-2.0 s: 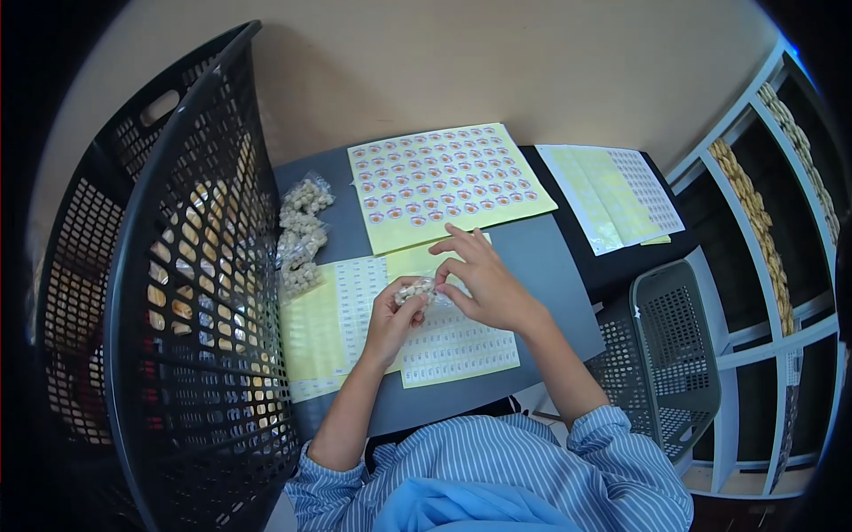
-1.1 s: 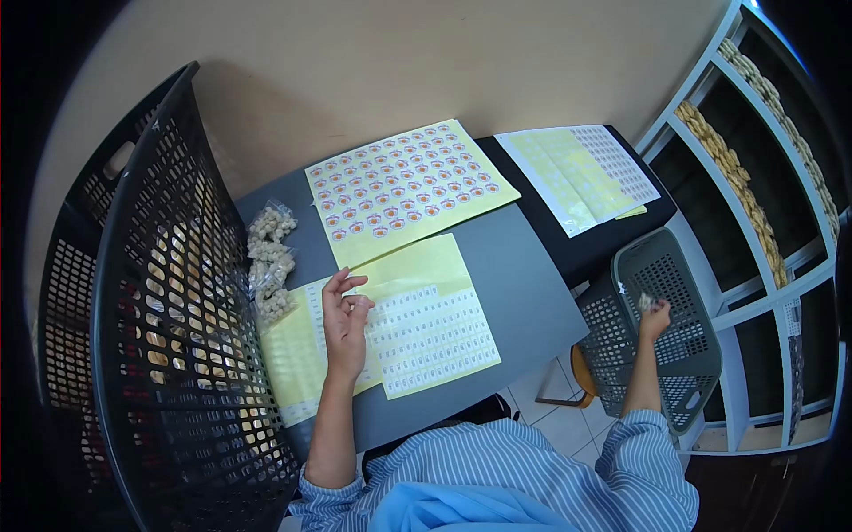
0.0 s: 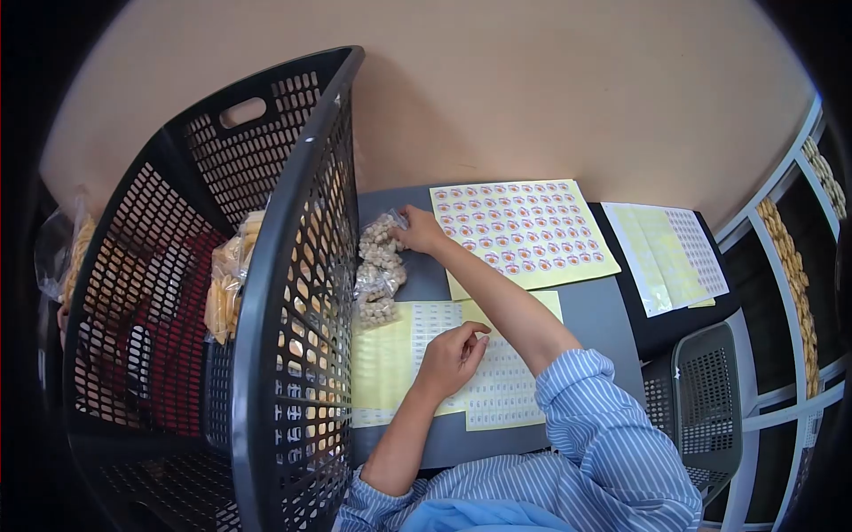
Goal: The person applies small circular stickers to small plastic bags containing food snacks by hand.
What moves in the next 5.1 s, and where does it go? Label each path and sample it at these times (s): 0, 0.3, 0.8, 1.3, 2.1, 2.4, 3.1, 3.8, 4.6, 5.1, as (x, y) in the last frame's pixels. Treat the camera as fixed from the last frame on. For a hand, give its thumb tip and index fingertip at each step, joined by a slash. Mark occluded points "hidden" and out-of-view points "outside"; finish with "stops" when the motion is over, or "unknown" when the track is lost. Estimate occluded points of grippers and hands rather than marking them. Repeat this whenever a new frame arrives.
small clear bag of white snacks: (391, 223) (416, 232) (466, 342) (484, 340) (496, 324) (498, 329) (501, 335) (502, 329) (479, 324) (476, 326)
small clear bag of white snacks: hidden (404, 246) (452, 321) stops
left hand: (484, 342)/(484, 333) (471, 327)/(470, 320) (445, 319)/(436, 299) (484, 333)/(484, 330) (497, 333)/(497, 319) (491, 331)/(499, 324) (490, 331)/(504, 329) (502, 338)/(504, 325) (489, 323)/(487, 312) (488, 325)/(484, 310)
right hand: (387, 231)/(400, 212) (430, 230)/(433, 219) (478, 344)/(474, 326) (498, 334)/(495, 328) (523, 330)/(519, 322) (541, 351)/(543, 331) (541, 346)/(542, 336) (555, 342)/(559, 336) (511, 323)/(529, 274) (515, 325)/(517, 323)

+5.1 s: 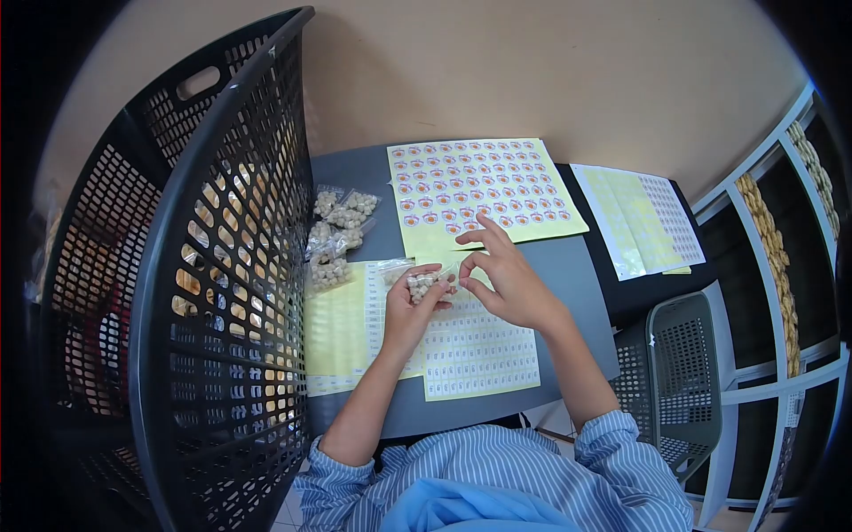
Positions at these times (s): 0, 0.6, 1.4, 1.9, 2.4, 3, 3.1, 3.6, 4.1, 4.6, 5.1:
small clear bag of white snacks: (429, 283) (435, 290) (665, 386) hidden hidden hidden hidden hidden hidden hidden hidden
small clear bag of white snacks: (394, 274) (394, 274) (400, 280) (412, 275) (442, 299) (443, 303) (444, 304) (446, 300) (447, 303) (439, 287) (440, 292)
left hand: (442, 282)/(439, 267) (450, 290)/(447, 272) (411, 294)/(379, 255) (421, 279)/(408, 253) (449, 295)/(443, 274) (452, 299)/(444, 275) (452, 299)/(444, 275) (450, 299)/(443, 274) (465, 313)/(449, 271) (452, 294)/(447, 273) (455, 298)/(450, 279)
right hand: (470, 281)/(472, 279) (464, 280)/(467, 247) (671, 386)/(676, 382) (562, 301)/(569, 286) (486, 313)/(490, 293) (487, 313)/(489, 296) (486, 313)/(488, 297) (493, 311)/(493, 308) (467, 296)/(464, 257) (469, 276)/(477, 245) (473, 287)/(475, 284)

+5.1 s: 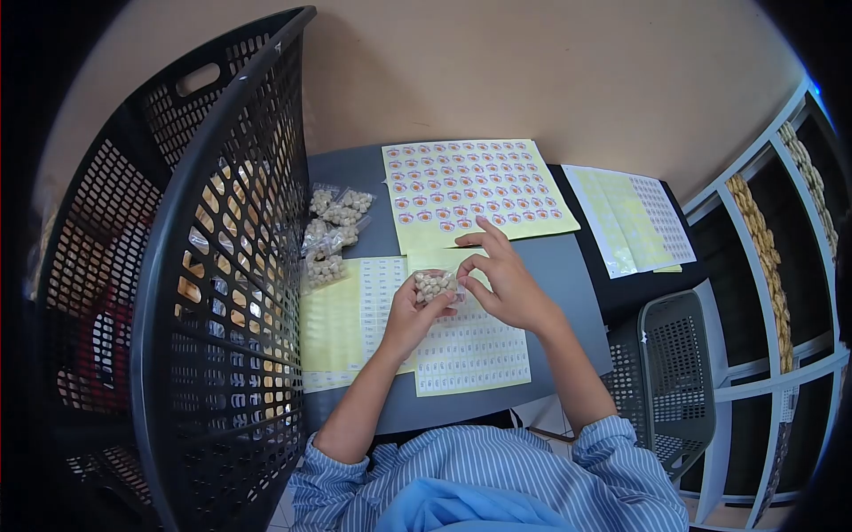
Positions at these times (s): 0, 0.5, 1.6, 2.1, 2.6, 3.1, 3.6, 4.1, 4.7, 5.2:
small clear bag of white snacks: (435, 286) (435, 286) (465, 293) (662, 367) hidden hidden hidden hidden hidden hidden
small clear bag of white snacks: (341, 237) (341, 237) (341, 237) (341, 237) (341, 237) (341, 242) (398, 268) (467, 276) stops
left hand: (449, 293)/(444, 275) (449, 290)/(443, 272) (468, 310)/(456, 281) (358, 266)/(335, 237) (360, 272)/(341, 250) (348, 255)/(335, 243) (388, 261)/(382, 250) (452, 293)/(431, 252) (461, 300)/(441, 261) (454, 298)/(440, 264)
right hand: (467, 281)/(469, 279) (465, 279)/(469, 278) (490, 289)/(509, 258) (668, 369)/(677, 363) (687, 320)/(695, 313) (484, 262)/(486, 252) (472, 272)/(474, 259) (486, 256)/(481, 257) (496, 254)/(491, 255) (492, 257)/(488, 258)

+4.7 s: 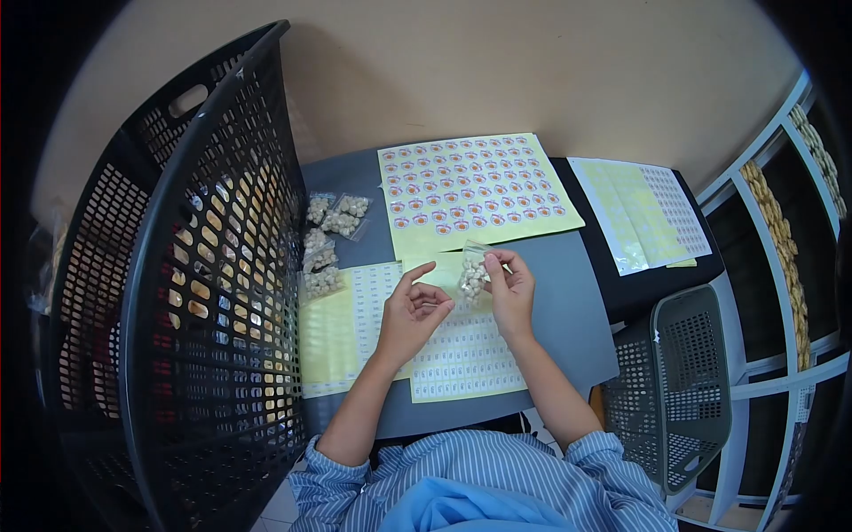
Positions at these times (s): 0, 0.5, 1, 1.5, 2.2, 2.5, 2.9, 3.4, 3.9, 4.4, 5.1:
small clear bag of white snacks: (473, 274) (468, 280) (441, 304) (427, 279) (434, 288) (435, 288) (435, 287) (436, 297) (432, 302) (431, 312) (699, 343)
left hand: (453, 307)/(433, 266) (446, 304)/(431, 269) (429, 288)/(435, 287) (422, 277)/(426, 263) (428, 283)/(433, 273) (426, 284)/(433, 273) (429, 285)/(433, 273) (445, 295)/(448, 286) (448, 301)/(450, 291) (447, 311)/(447, 285) outside/(468, 508)
right hand: (488, 258)/(484, 258) (484, 261)/(481, 262) (450, 287)/(449, 284) (475, 272)/(474, 254) (471, 315)/(470, 297) (472, 313)/(472, 300) (473, 311)/(476, 305) (471, 295)/(477, 294) (459, 298)/(463, 294) (459, 308)/(463, 269) (697, 346)/(704, 340)

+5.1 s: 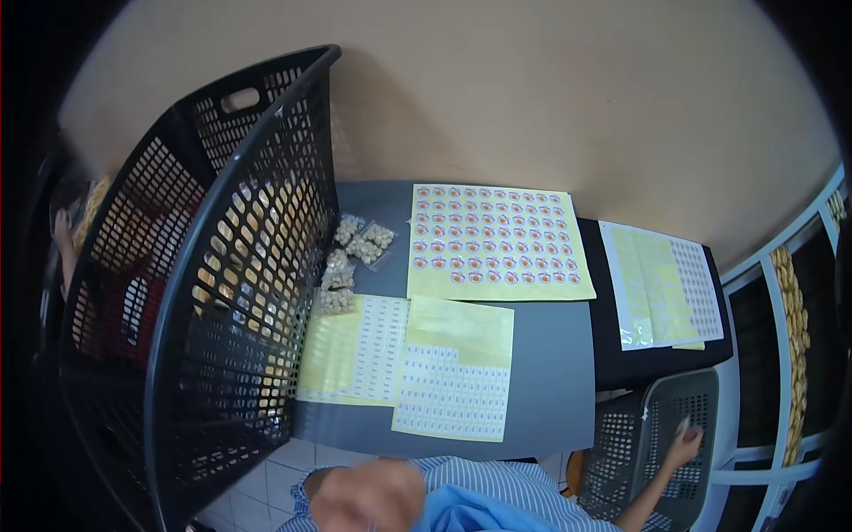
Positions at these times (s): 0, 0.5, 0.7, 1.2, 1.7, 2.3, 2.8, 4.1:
small clear bag of white snacks: (684, 428) (701, 424) hidden hidden hidden hidden hidden hidden
small clear bag of white snacks: (334, 302) (334, 302) (334, 302) (325, 308) (374, 389) (414, 396) (414, 380) (427, 310)
left hand: outside/(384, 531) outside outside (350, 396)/(352, 389) (364, 388)/(349, 385) (403, 398)/(372, 398) (402, 382)/(369, 363) (415, 297)/(432, 297)
right hand: (682, 432)/(690, 427) (708, 408)/(713, 403) (670, 332)/(677, 326) (342, 318)/(330, 300) (395, 395)/(381, 380) (418, 400)/(410, 390) (417, 368)/(419, 365) (454, 360)/(457, 339)

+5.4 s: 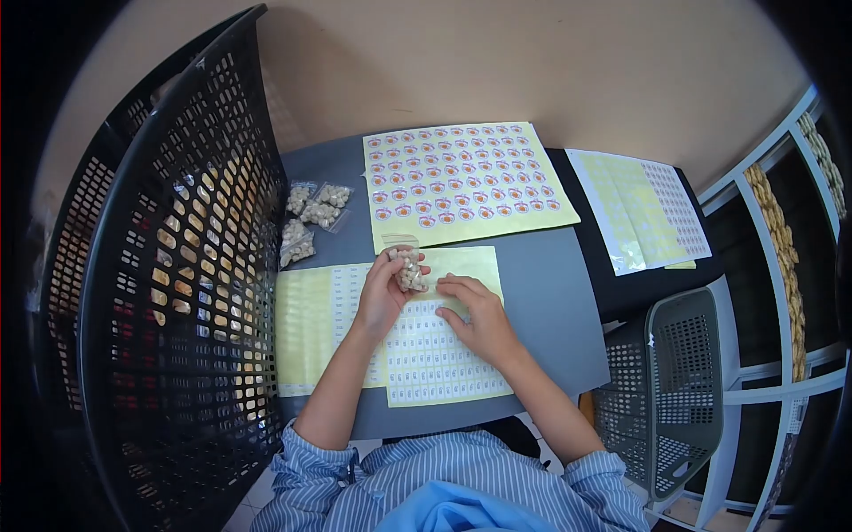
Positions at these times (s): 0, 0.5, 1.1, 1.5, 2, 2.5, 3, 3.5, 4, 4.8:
small clear bag of white snacks: (407, 267) (409, 267) (416, 266) (432, 277) (421, 277) (426, 281) (426, 281) (431, 279) (686, 365) hidden
small clear bag of white snacks: (321, 213) (321, 213) (321, 213) (321, 213) (321, 213) (321, 213) (321, 213) (321, 213) (321, 213) (391, 266)
left hand: (397, 259)/(410, 247) (397, 259)/(410, 248) (413, 262)/(418, 245) (435, 287)/(428, 257) (430, 275)/(430, 264) (431, 275)/(434, 265) (434, 277)/(434, 260) (438, 284)/(436, 260) (347, 252)/(338, 236) (380, 258)/(374, 248)
right hand: (443, 312)/(443, 296) (443, 308)/(441, 297) (464, 288)/(464, 280) (453, 274)/(480, 217) (462, 276)/(464, 271) (454, 280)/(458, 277) (455, 276)/(468, 243) (461, 275)/(480, 236) (693, 364)/(704, 355) (526, 273)/(537, 247)

